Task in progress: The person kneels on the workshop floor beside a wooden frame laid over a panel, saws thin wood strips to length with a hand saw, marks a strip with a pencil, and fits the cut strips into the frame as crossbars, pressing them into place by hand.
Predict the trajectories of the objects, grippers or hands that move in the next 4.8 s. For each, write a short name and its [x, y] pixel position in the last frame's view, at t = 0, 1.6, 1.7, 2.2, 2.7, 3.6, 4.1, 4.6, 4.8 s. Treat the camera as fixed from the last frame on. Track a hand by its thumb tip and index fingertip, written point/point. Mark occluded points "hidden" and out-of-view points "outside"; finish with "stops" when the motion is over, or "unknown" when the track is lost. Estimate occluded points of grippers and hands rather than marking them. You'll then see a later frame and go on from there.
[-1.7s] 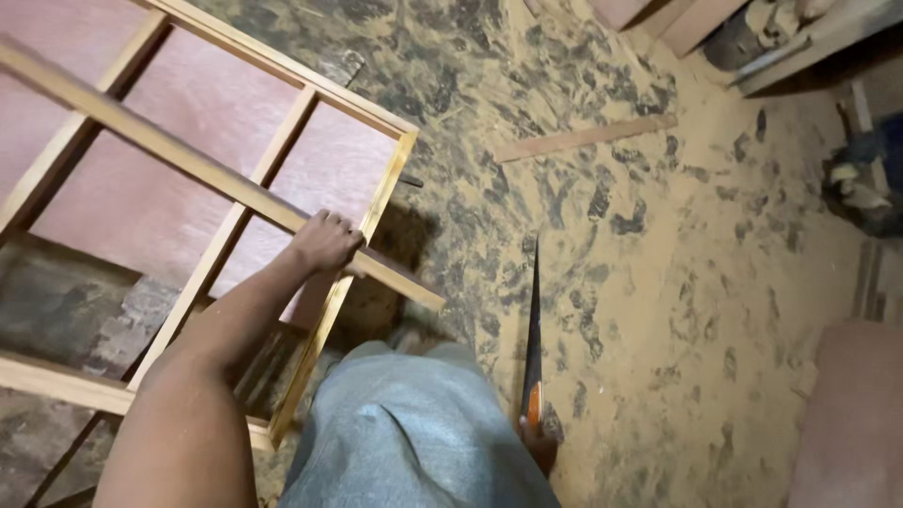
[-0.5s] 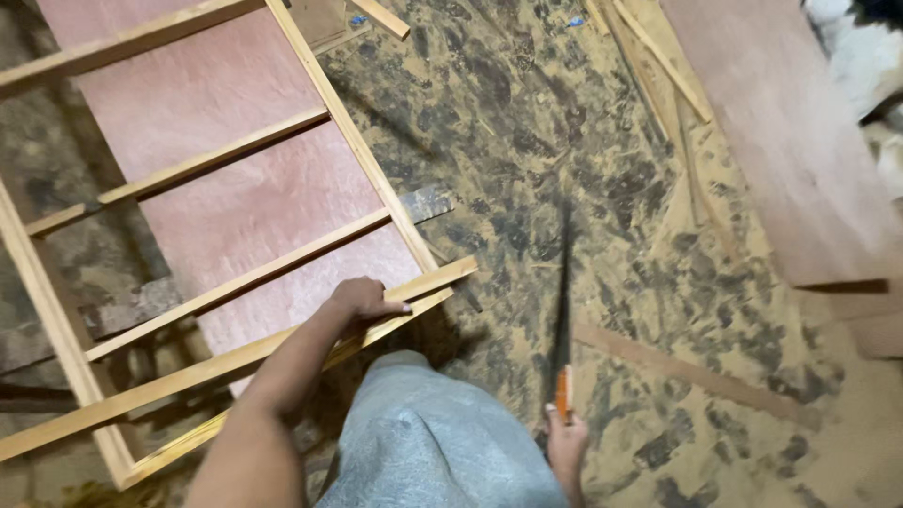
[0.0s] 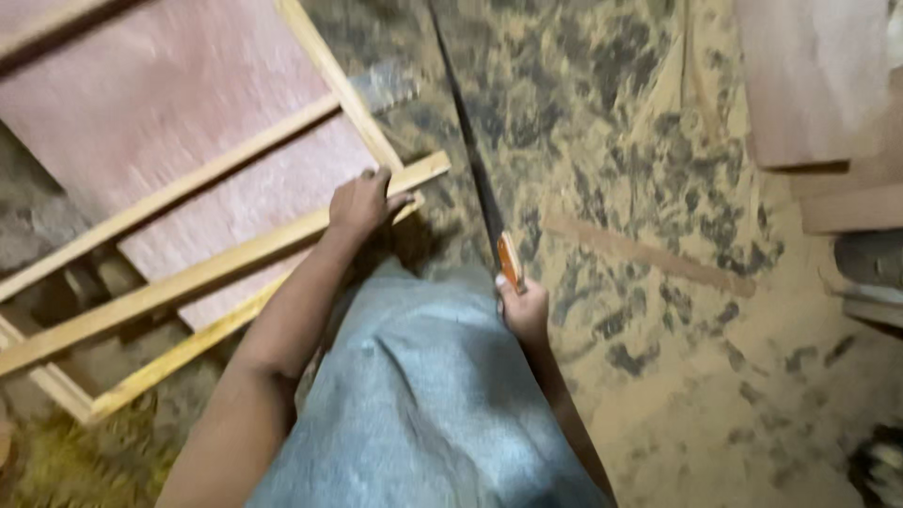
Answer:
hand saw with orange handle: [477, 172] [469, 250] [463, 246] [445, 188] [434, 157] [469, 221] [469, 221] [454, 198] [444, 178]
long thin wood strip: [183, 285] [223, 265] [227, 260] [231, 259] [235, 259] [236, 261] stops
left hand: [410, 200]/[385, 182] [418, 157]/[354, 140] stops
right hand: [500, 279]/[501, 294] [522, 339]/[521, 334] [520, 335]/[521, 325] [496, 280]/[497, 279] [491, 225]/[483, 243] [519, 297]/[507, 271] [520, 304]/[512, 286] [506, 281]/[497, 259] [495, 250]/[489, 252]

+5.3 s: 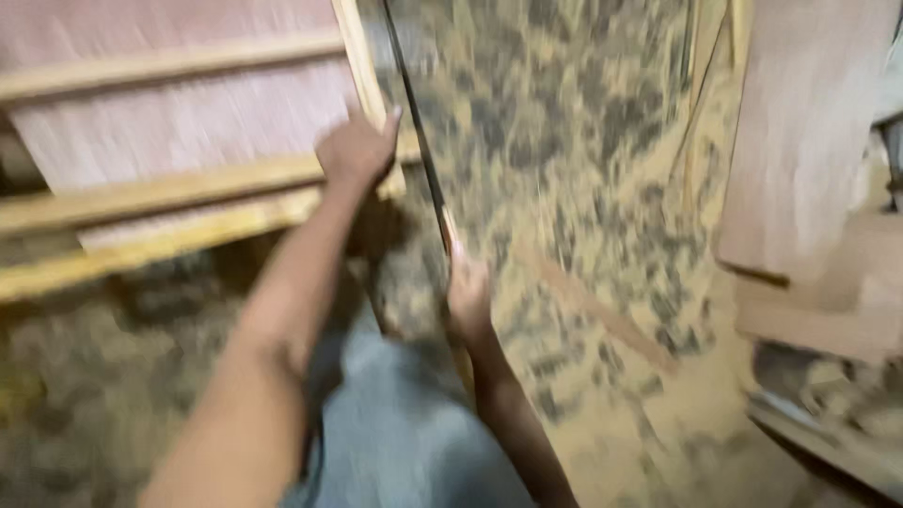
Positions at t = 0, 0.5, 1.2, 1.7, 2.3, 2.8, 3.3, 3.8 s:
hand saw with orange handle: [422, 141] [417, 127] [417, 119] [419, 118] [417, 122] [406, 95] [417, 114] [428, 151]
long thin wood strip: [155, 193] [156, 193] [155, 193] [161, 194] [130, 200] [129, 193] [161, 194] [172, 197]
left hand: [400, 112]/[360, 126] [389, 120]/[364, 141] [387, 122]/[365, 145] [388, 123]/[367, 141] [390, 123]/[369, 141] [387, 121]/[366, 140] [385, 123]/[368, 144] [389, 128]/[369, 143]
right hand: [458, 250]/[454, 274] [445, 237]/[445, 254] [452, 224]/[446, 245] [452, 224]/[452, 234] [457, 238]/[451, 246] [442, 196]/[440, 202] [451, 218]/[451, 232] [467, 256]/[461, 257]

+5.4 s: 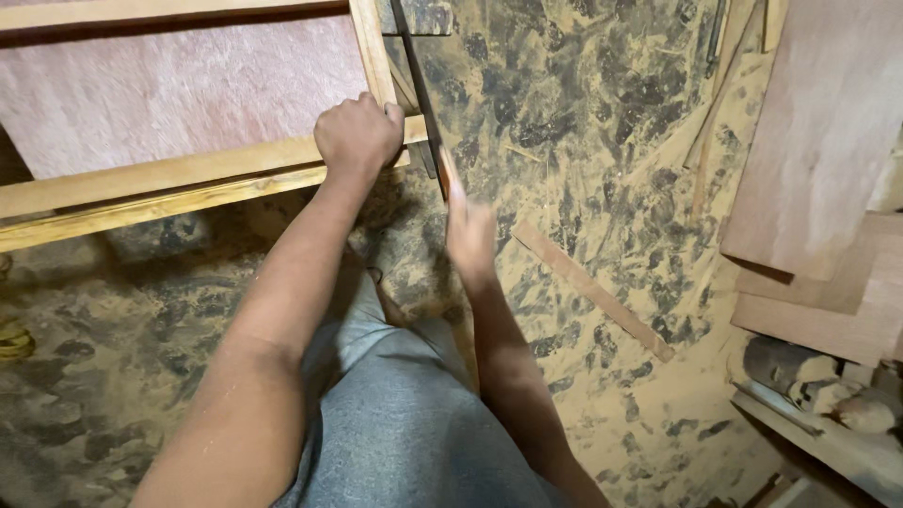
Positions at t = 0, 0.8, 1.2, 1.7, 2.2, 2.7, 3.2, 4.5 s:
hand saw with orange handle: [426, 106] [455, 224] [439, 163] [434, 139] [425, 106] [424, 103] [422, 93] [446, 210]
right hand: [461, 203]/[455, 225] [483, 311]/[482, 290] [475, 285]/[473, 265] [469, 251]/[466, 250] [457, 211]/[455, 231] [460, 199]/[459, 232] [456, 202]/[454, 227] [471, 310]/[466, 313]

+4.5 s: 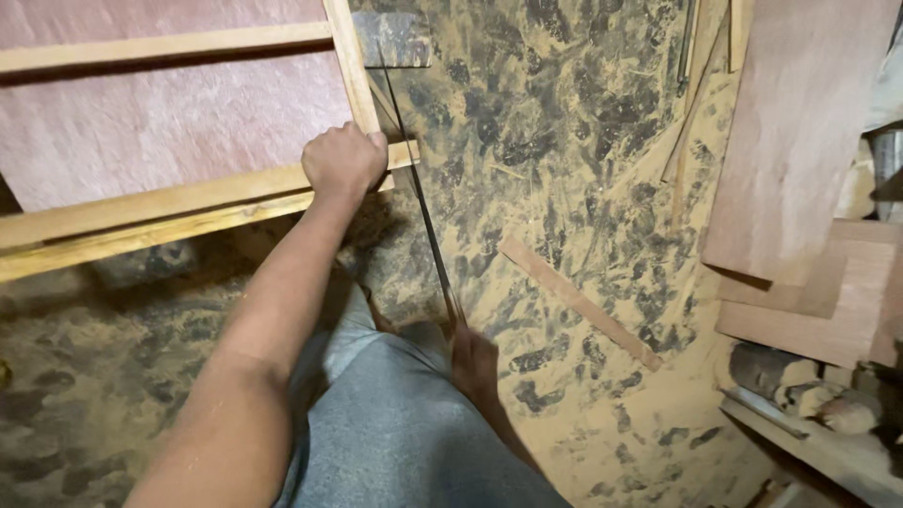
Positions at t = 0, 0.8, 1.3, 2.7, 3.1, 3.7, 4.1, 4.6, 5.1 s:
hand saw with orange handle: [430, 233] [475, 242] outside outside stops
long thin wood strip: [155, 205] [111, 202] outside [148, 366] [162, 404] [155, 392] [149, 415] [143, 418] [141, 408]
yellow pencil: hidden hidden hidden hidden hidden [56, 108] [50, 107] [48, 97] [57, 60]
left hand: [371, 132]/[352, 148] [381, 120]/[357, 128] [160, 211]/[100, 162] [146, 389]/[165, 387] [158, 393]/[171, 394] [147, 384]/[164, 394] [139, 393]/[161, 402] [133, 391]/[153, 400] [132, 389]/[154, 397]
right hand: [458, 329]/[454, 332] [486, 321]/[484, 327] [374, 101]/[394, 85] [140, 159]/[110, 176] unknown

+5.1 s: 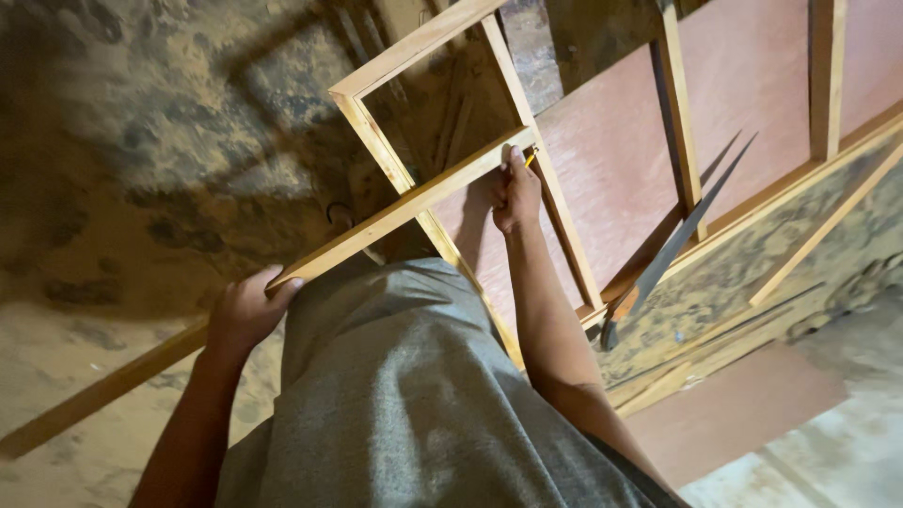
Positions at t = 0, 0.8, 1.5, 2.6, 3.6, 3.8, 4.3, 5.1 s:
hand saw with orange handle: [666, 254] [666, 254] [666, 254] [666, 254] [666, 254] [645, 277] [629, 273] [566, 380]
long thin wood strip: [275, 286] [291, 299] [300, 305] [301, 306] [297, 217] [314, 212] [362, 199] [451, 205]
yellow pencil: [529, 159] [558, 183] [440, 161] [438, 164] [599, 202] [603, 210] stops
left hand: [298, 280]/[282, 284] [307, 300]/[291, 286] [321, 304]/[299, 289] [321, 304]/[300, 289] [304, 234]/[297, 202] [330, 232]/[333, 204] [370, 223]/[394, 204] [466, 262]/[487, 246]
right hand: [518, 147]/[506, 163] [571, 161]/[546, 153] [432, 190]/[436, 193] [431, 194]/[435, 198] [615, 229]/[631, 219] [600, 312]/[619, 312] [582, 324]/[597, 318] [495, 411]/[483, 420]

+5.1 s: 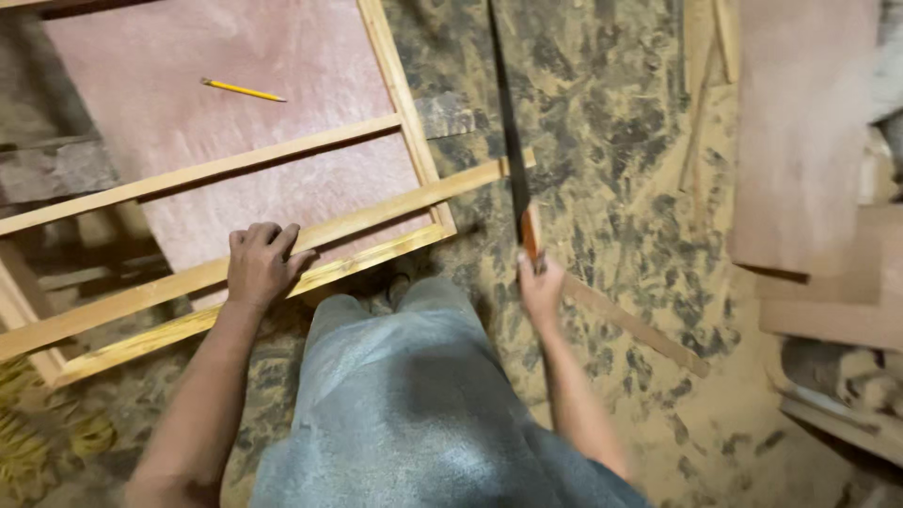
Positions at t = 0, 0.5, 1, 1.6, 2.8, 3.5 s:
hand saw with orange handle: [514, 152] [473, 191] [477, 203] [472, 222] [494, 279] [477, 239]
long thin wood strip: [219, 271] [254, 250] [307, 232] [320, 224] [329, 229] [346, 220]
left hand: [311, 254]/[295, 229] [413, 185]/[384, 178] [436, 178]/[399, 191] [438, 175]/[397, 187] [439, 181]/[401, 193] [409, 182]/[381, 192]
right hand: [521, 253]/[529, 268] [514, 285]/[496, 300] [511, 268]/[497, 288] [505, 275]/[492, 299] [537, 361]/[525, 382] [482, 299]/[478, 314]

